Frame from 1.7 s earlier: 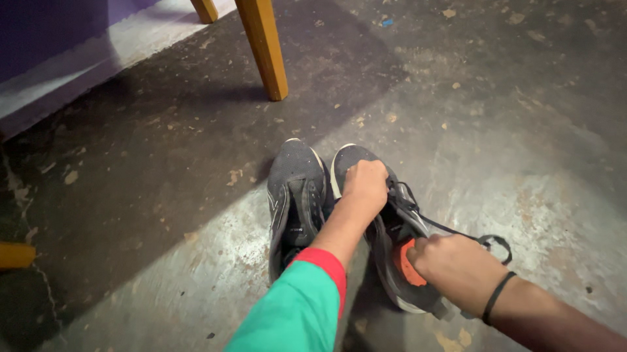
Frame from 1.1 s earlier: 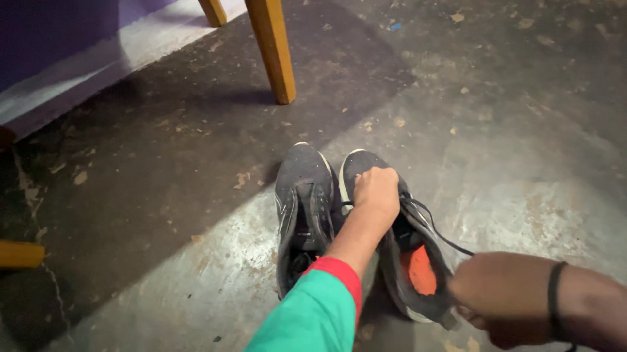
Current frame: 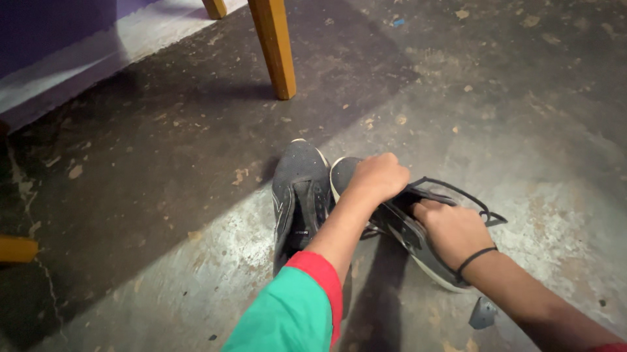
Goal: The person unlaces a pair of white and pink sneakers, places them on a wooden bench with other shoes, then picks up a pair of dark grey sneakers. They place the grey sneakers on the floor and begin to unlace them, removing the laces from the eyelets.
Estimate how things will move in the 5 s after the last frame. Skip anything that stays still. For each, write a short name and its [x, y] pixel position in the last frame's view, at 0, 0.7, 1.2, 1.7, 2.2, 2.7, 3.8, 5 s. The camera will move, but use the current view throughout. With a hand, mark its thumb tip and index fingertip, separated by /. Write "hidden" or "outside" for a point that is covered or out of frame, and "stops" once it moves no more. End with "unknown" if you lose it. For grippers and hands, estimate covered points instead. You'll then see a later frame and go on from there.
dark grey sneaker with orange insole: [404, 220] [409, 218] [403, 219] [408, 221] [410, 219] [412, 214] [403, 226] [436, 254]
black shoelace: [456, 190] [462, 197] [476, 196] [475, 192] [478, 185] [479, 194] [428, 189] [574, 189]
left hand: [400, 172]/[394, 174] [406, 174]/[395, 167] [395, 176]/[400, 167] [395, 180]/[401, 178] [400, 185]/[405, 174] [401, 180]/[399, 177] [402, 180]/[405, 181] [607, 165]/[553, 194]
right hand: [427, 223]/[423, 220] [413, 214]/[421, 211] [398, 205]/[399, 199] [398, 198]/[391, 195] [399, 197]/[403, 195] [400, 196]/[406, 202] [442, 227]/[437, 214] outside/[600, 102]

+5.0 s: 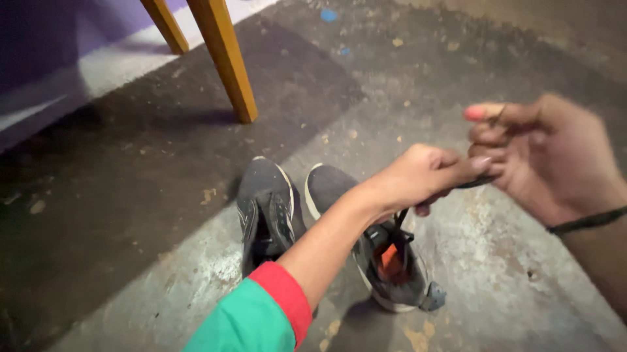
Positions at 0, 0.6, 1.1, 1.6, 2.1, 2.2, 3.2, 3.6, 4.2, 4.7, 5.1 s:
dark grey sneaker with orange insole: [370, 240] [370, 240] [370, 240] [370, 240] [370, 240] [370, 240] [370, 243] [376, 246] [372, 246] [381, 251] [381, 248]
black shoelace: [468, 184] [448, 171] [443, 165] [445, 152] [442, 215] [446, 213] [424, 280] [429, 286] [409, 292] [425, 266] [431, 250]
left hand: [484, 163]/[459, 190] [443, 178]/[445, 194] [434, 175]/[428, 198] [405, 171]/[399, 190] [404, 189]/[404, 195] [400, 187]/[399, 193] [338, 192]/[320, 168] [345, 193]/[328, 170] [344, 189]/[328, 167] [365, 209]/[361, 201] [372, 206]/[374, 198]
right hand: [517, 108]/[477, 115] [458, 146]/[453, 151] [513, 102]/[498, 107] [570, 90]/[542, 95] [403, 187]/[420, 201] [401, 180]/[418, 193] [455, 283]/[482, 302] [468, 320]/[499, 338] [448, 302]/[478, 322] [404, 215]/[402, 213] [392, 210]/[385, 199]

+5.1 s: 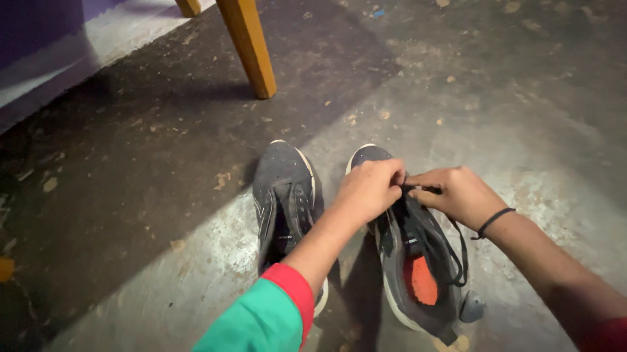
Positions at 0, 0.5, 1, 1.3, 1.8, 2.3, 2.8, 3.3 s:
black shoelace: [457, 240] [449, 237] [455, 226] [453, 219] [450, 214] [450, 213] [442, 213] [450, 216]
left hand: [393, 190]/[396, 182] [388, 184]/[391, 181] [392, 201]/[389, 192] [387, 192]/[384, 184] [396, 195]/[381, 178] [401, 195]/[391, 184] [405, 181]/[403, 179] [401, 188]/[395, 174]
right hand: [415, 195]/[408, 182] [417, 194]/[418, 185] [425, 187]/[414, 184] [413, 185]/[405, 183] [421, 188]/[415, 182] [422, 186]/[410, 175] [417, 187]/[412, 175] [417, 184]/[419, 184]

